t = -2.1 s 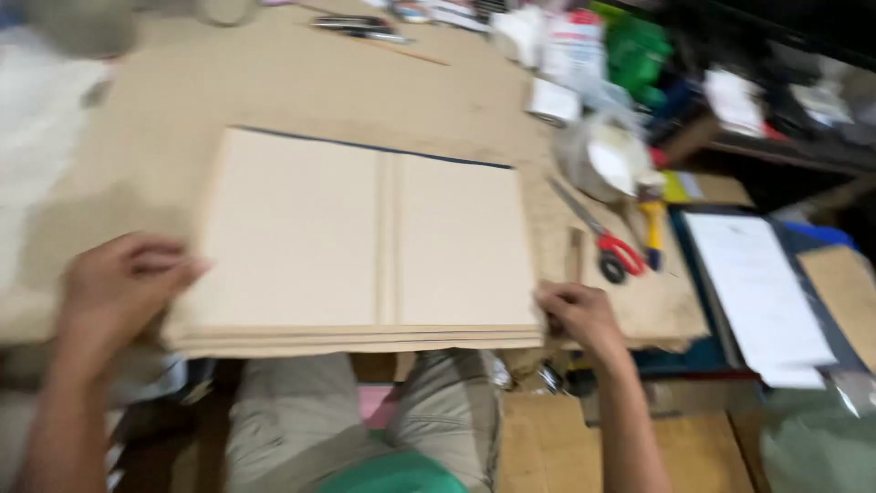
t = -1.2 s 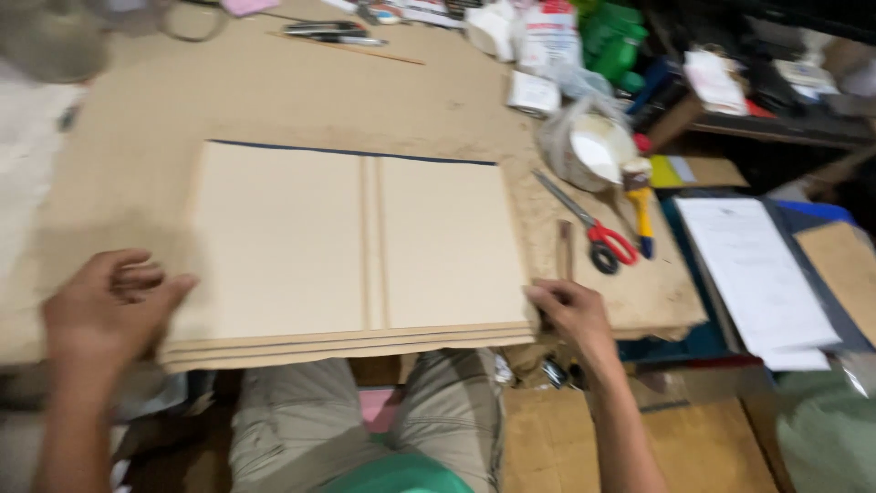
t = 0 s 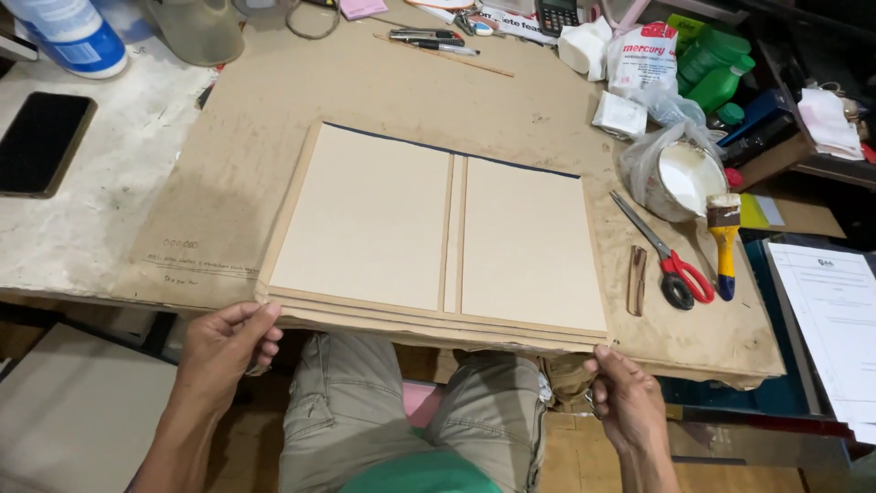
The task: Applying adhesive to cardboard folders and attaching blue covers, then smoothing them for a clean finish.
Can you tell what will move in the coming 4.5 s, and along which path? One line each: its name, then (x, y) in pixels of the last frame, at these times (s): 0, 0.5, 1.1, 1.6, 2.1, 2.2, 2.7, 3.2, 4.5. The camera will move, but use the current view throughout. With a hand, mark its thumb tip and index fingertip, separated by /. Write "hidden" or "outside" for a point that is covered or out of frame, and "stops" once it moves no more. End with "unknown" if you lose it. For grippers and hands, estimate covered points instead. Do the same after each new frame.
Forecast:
yellow and blue glue brush: (724, 240) (724, 240) (724, 240) (767, 221) (730, 162) (748, 156) (788, 195) (819, 299) (520, 367)
left hand: (278, 306)/(279, 320) (282, 311)/(284, 324) (282, 310)/(273, 337) (448, 272)/(448, 266) (379, 322)/(396, 298) (370, 335)/(378, 306) (361, 377)/(369, 362) (419, 282)/(422, 271) (472, 305)/(459, 257)
right hand: (598, 348)/(593, 351) (596, 353)/(592, 356) (692, 301)/(684, 290) (770, 216)/(771, 218) (722, 159)/(728, 168) (747, 153)/(753, 160) (778, 190)/(778, 211) (822, 300)/(830, 308) (507, 372)/(527, 363)

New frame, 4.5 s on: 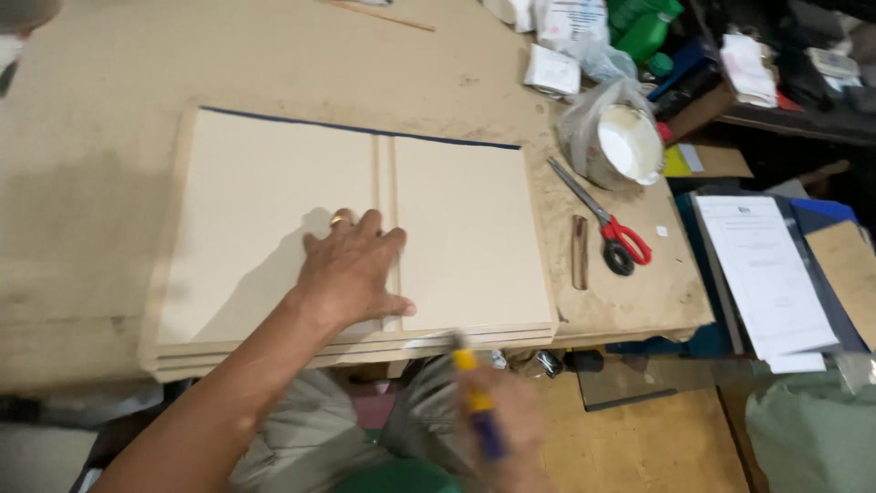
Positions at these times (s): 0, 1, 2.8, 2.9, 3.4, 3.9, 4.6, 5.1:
yellow and blue glue brush: (472, 383) (590, 387) (531, 381) (532, 381) (305, 402) (406, 363) (250, 415) (253, 411)
left hand: (413, 313)/(392, 258) (411, 313)/(395, 251) (333, 308)/(337, 255) (338, 309)/(335, 244) (327, 314)/(333, 251) (320, 307)/(331, 244) stops
right hand: (459, 380)/(480, 366) (566, 391)/(574, 382) (517, 381)/(520, 375) (508, 378)/(518, 368) (293, 414)/(296, 390) (384, 369)/(396, 354) (246, 443)/(234, 422) (241, 439)/(231, 422)

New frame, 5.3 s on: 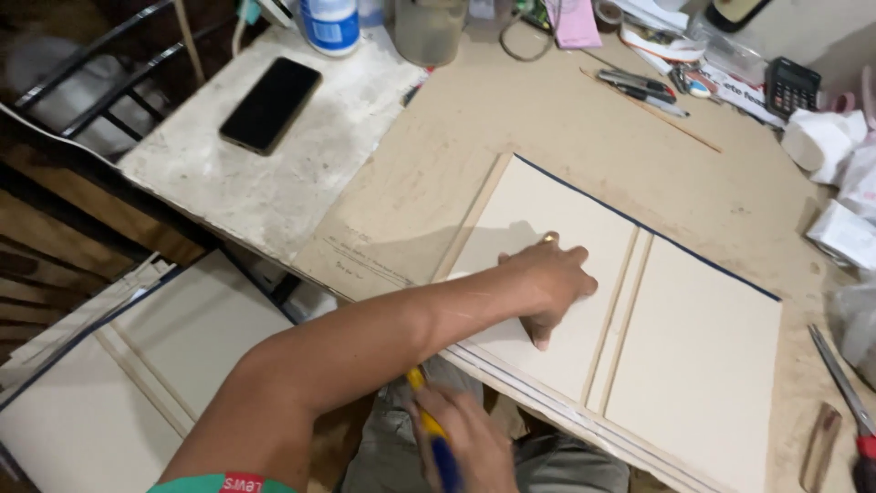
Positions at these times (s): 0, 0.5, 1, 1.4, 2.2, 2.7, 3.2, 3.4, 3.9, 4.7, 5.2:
yellow and blue glue brush: (427, 411) (424, 390) (555, 441) outside outside outside outside outside outside (636, 473) (441, 387)
left hand: (537, 350)/(568, 303) (534, 349)/(567, 303) (532, 351)/(567, 301) (534, 351)/(580, 298) (537, 348)/(581, 293) (534, 349)/(579, 296) (525, 345)/(567, 292) (526, 345)/(569, 296) (525, 345)/(568, 296) (513, 316)/(570, 282) (524, 322)/(541, 281)
right hand: (426, 421)/(425, 391) (416, 386)/(420, 356) (535, 441)/(538, 427) (613, 478)/(623, 477) outside outside/(592, 488) outside outside outside (654, 468)/(648, 459) (429, 390)/(440, 371)

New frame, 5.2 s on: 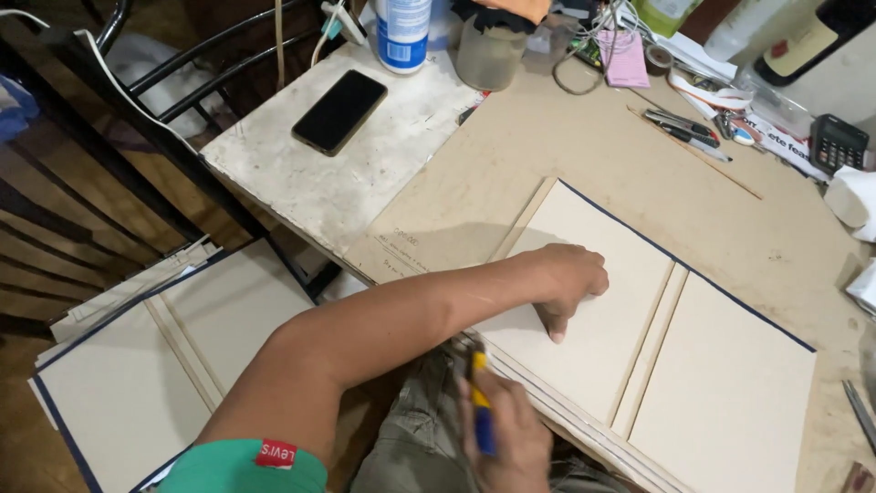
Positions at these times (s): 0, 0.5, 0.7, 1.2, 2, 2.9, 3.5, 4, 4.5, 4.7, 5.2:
cardboard folder cover with blue trim: (641, 345) (641, 345) (641, 345) (645, 345) (721, 316) (671, 272) (668, 294) (661, 291) (668, 306) stops
yellow and blue glue brush: (479, 386) (588, 474) outside outside outside stops
flat wooden smoothing stick: outside outside outside outside outside (826, 486) (809, 474) (726, 457) (728, 466) (725, 453) (741, 424)
left hand: (553, 340)/(574, 302) (554, 311)/(581, 293) (568, 312)/(586, 280) (619, 313)/(655, 247) (730, 243)/(764, 210) (734, 426)/(815, 361) (727, 440)/(731, 385) (742, 432)/(739, 380) (750, 432)/(745, 383) (740, 439)/(731, 383) (724, 414)/(728, 390)
right hand: (463, 390)/(476, 373) (533, 457)/(528, 464) outside outside (852, 438)/(843, 413) (843, 401)/(820, 398) outside/(847, 486) (747, 490)/(754, 462) outside/(752, 475) (740, 482)/(747, 457) (742, 461)/(745, 442)

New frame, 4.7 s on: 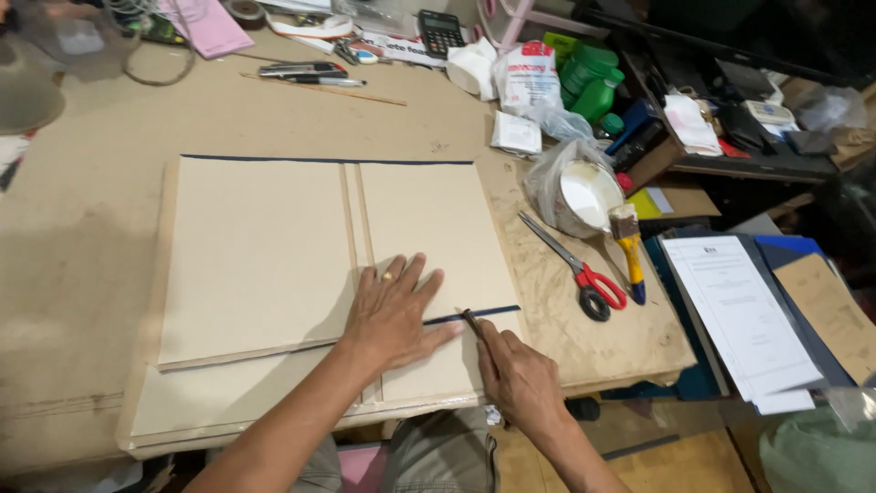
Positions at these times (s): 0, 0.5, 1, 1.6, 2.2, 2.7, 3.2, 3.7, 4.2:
flat wooden smoothing stick: (474, 323) (471, 294) (468, 300) (454, 287) (378, 327) (382, 289) (313, 338) (319, 303) (312, 293)
left hand: (456, 316)/(440, 272) (429, 309)/(435, 281) (422, 289)/(430, 267) (389, 297)/(395, 252) (361, 314)/(368, 278) (328, 323)/(335, 277) (309, 281)/(313, 249) (257, 290)/(269, 237) (188, 348)/(209, 300)
right hand: (484, 341)/(480, 319) (478, 324)/(477, 307) (477, 329)/(475, 307) (462, 312)/(451, 292) (404, 350)/(392, 315) (400, 319)/(386, 292) (358, 360)/(332, 323) (356, 339)/(325, 295) (329, 326)/(316, 286)

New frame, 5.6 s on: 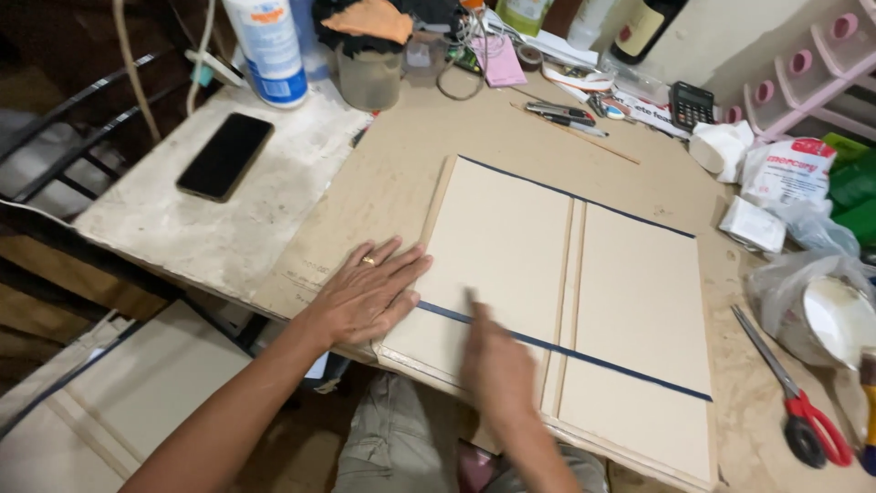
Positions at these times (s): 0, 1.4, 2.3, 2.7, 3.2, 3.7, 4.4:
cardboard folder cover with blue trim: (564, 271) (564, 271) (564, 271) (567, 274) (584, 280) (584, 283) (576, 276)
second cardboard folder cover: (554, 383) (554, 383) (554, 383) (629, 412) (631, 424) (606, 413) (553, 405)
flat wooden smoothing stick: (472, 301) (623, 326) (822, 430) outside stops
left hand: (415, 296)/(429, 259) (528, 376)/(555, 352) (567, 383)/(576, 357) (566, 382)/(577, 356) (585, 368)/(599, 322) (587, 379)/(598, 325) (571, 360)/(585, 318)
right hand: (477, 339)/(472, 294) (588, 343)/(589, 330) (784, 435)/(793, 437) (730, 388)/(723, 377) (768, 382)/(783, 362) (747, 389)/(749, 366) (579, 366)/(583, 373)

